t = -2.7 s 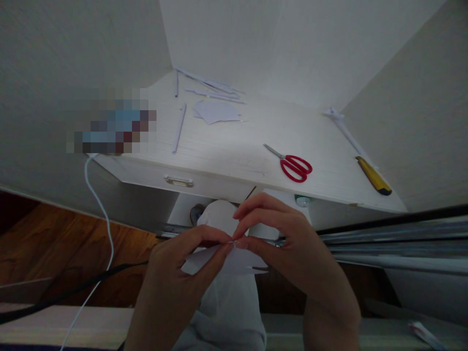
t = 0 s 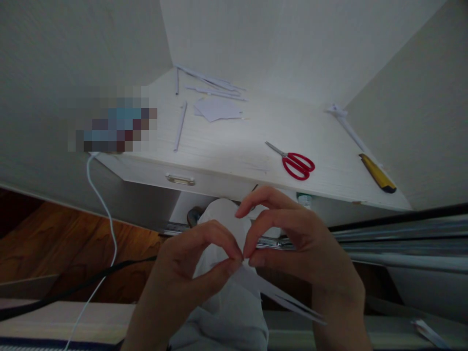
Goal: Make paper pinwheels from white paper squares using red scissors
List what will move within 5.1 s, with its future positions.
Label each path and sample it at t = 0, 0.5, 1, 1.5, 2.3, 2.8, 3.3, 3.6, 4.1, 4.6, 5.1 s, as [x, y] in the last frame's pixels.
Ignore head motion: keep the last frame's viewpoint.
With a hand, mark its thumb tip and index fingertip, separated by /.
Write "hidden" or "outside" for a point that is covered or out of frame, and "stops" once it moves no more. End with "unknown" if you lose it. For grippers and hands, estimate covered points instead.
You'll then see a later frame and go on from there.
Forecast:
red-handled scissors: [291, 161] [291, 161] [291, 161] [291, 161] [291, 161] [288, 157] [289, 172] [271, 217] [250, 239] [246, 249] [248, 251]
white paper square with diagonal cuts: [245, 278] [246, 275] [234, 276] [246, 281] [217, 276] [193, 295] [188, 294] [207, 282] [215, 286] [216, 292] [214, 294]
left hand: [235, 256]/[240, 265] [234, 252]/[235, 261] [231, 255]/[235, 264] [238, 261]/[239, 273] [225, 240]/[231, 246] [216, 235]/[211, 244] [212, 229]/[208, 241] [213, 234]/[219, 241] [217, 242]/[220, 249] [222, 249]/[219, 256] [224, 245]/[220, 258]
right hand: [241, 253]/[249, 256] [231, 257]/[242, 258] [237, 257]/[237, 260] [240, 257]/[241, 261] [232, 240]/[236, 244] [290, 162]/[287, 156] [286, 176]/[292, 171] [252, 224]/[274, 206] [233, 252]/[251, 226] [241, 256]/[252, 238] [248, 256]/[251, 238]

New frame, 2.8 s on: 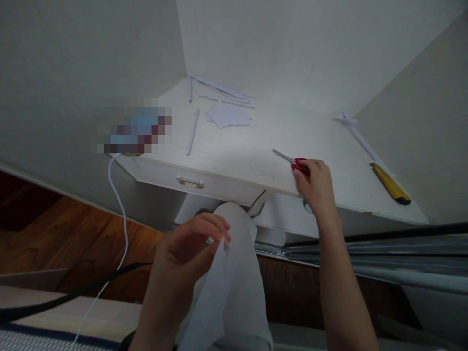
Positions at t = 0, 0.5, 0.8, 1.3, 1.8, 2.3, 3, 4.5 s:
red-handled scissors: [295, 164] [296, 179] [280, 222] [260, 243] [256, 253] [258, 254] [257, 255] [258, 235]
white paper square with diagonal cuts: [209, 292] [204, 291] [220, 283] [227, 287] [228, 292] [227, 294] [227, 281] [243, 265]
left hand: [230, 237]/[225, 246] [226, 232]/[222, 243] [225, 237]/[231, 244] [229, 245]/[232, 252] [234, 252]/[231, 258] [236, 248]/[233, 260] [232, 244]/[231, 257] [235, 241]/[240, 242]
right hand: [297, 169]/[294, 163] [294, 183]/[300, 179] [261, 229]/[283, 213] [242, 256]/[261, 231] [249, 261]/[261, 243] [256, 260]/[261, 243] [259, 261]/[262, 247] [236, 250]/[252, 226]

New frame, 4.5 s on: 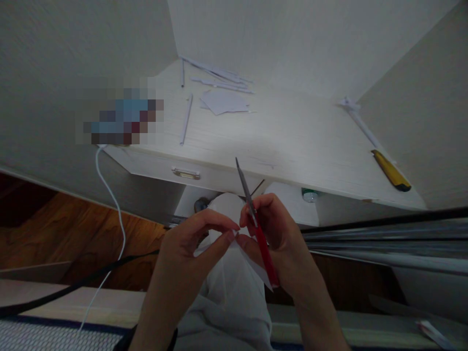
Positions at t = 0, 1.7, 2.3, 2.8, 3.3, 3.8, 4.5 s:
red-handled scissors: [257, 224] [303, 237] [292, 232] [262, 235] [273, 229] [267, 234] [284, 238]
white paper square with diagonal cuts: [241, 255] [232, 245] [232, 243] [240, 287] [241, 257] [235, 249] [234, 258]
left hand: [232, 231]/[238, 232] [206, 211]/[206, 215] [190, 203]/[218, 210] [232, 237]/[241, 243] [231, 232]/[236, 236] [237, 236]/[242, 241] [241, 244]/[247, 250]
right hand: [233, 240]/[250, 215] [267, 251]/[291, 229] [261, 233]/[284, 219] [253, 249]/[261, 226] [249, 234]/[273, 217] [244, 243]/[268, 223] [244, 247]/[272, 226]

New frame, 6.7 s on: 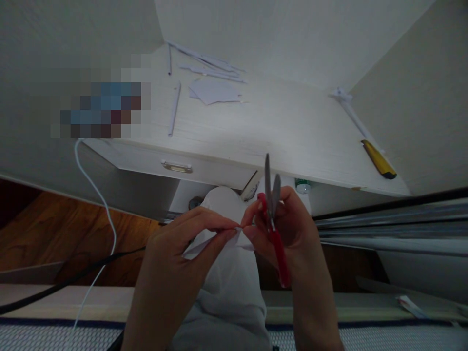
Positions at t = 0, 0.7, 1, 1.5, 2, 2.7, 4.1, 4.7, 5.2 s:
red-handled scissors: [273, 226] [264, 230] [260, 230] [307, 208] [284, 229] [292, 238] [287, 230] [251, 235] [247, 242]
white paper square with diagonal cuts: [227, 243] [224, 240] [225, 248] [250, 259] [243, 287] [231, 290] [208, 284] [209, 281] [208, 280]
left hand: [229, 231]/[237, 238] [228, 230]/[236, 233] [224, 229]/[235, 231] [231, 241]/[234, 250] [251, 252]/[238, 257] [234, 247]/[238, 255] [233, 239]/[234, 244] [228, 235]/[235, 237] [233, 242]/[228, 239]
right hand: [239, 230]/[267, 214] [240, 238]/[262, 214] [239, 242]/[261, 214] [264, 225]/[287, 204] [233, 273]/[263, 221] [234, 258]/[269, 222] [244, 242]/[267, 222] [233, 245]/[252, 222] [250, 252]/[250, 227]

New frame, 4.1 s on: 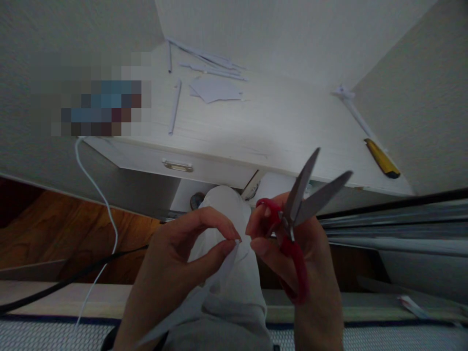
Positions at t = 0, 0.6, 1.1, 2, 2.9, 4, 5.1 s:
red-handled scissors: [289, 230] [252, 235] [248, 242] [250, 242] [250, 240] [254, 242] [256, 247]
white paper square with diagonal cuts: [209, 285] [209, 281] [209, 281] [207, 278] [211, 269] [211, 270] [210, 263]
left hand: [234, 239]/[235, 244] [228, 235]/[236, 237] [234, 242]/[229, 239] [238, 242]/[233, 239] [226, 237]/[234, 236] [228, 240]/[235, 243] [223, 254]/[235, 249]
right hand: [245, 243]/[269, 222] [234, 245]/[253, 222] [251, 252]/[252, 227] [256, 256]/[254, 231] [257, 248]/[257, 231] [258, 246]/[260, 229] [264, 250]/[262, 232]

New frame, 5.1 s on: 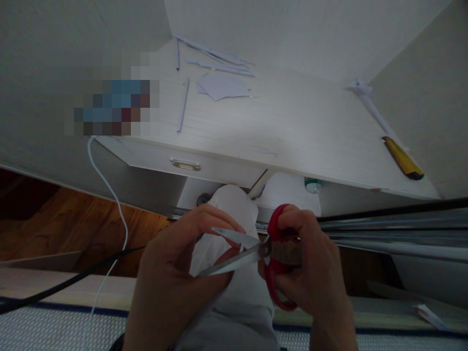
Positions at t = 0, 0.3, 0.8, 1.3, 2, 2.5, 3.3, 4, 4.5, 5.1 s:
red-handled scissors: [268, 251] [268, 252] [269, 251] [297, 247] [280, 244] [276, 241] [299, 220] [319, 216] [294, 207] [324, 213]
white paper square with diagonal cuts: [221, 267] [220, 267] [221, 263] [244, 259] [248, 262] [246, 258] [248, 256] [259, 249] [257, 244] [266, 240]
left hand: [234, 258]/[248, 254] [239, 252]/[248, 250] [237, 253]/[243, 251] [243, 236]/[243, 234] [240, 240]/[251, 237] [241, 228]/[242, 239] [240, 226]/[236, 230] [240, 218]/[231, 211] [240, 217]/[232, 210] [232, 207]/[231, 202]
right hand: [275, 254]/[275, 237] [278, 255]/[276, 239] [277, 255]/[277, 235] [253, 259]/[279, 222] [247, 249]/[265, 227] [240, 253]/[264, 228] [264, 222]/[279, 213] [280, 211]/[297, 206] [268, 202]/[284, 201] [294, 214]/[298, 208]

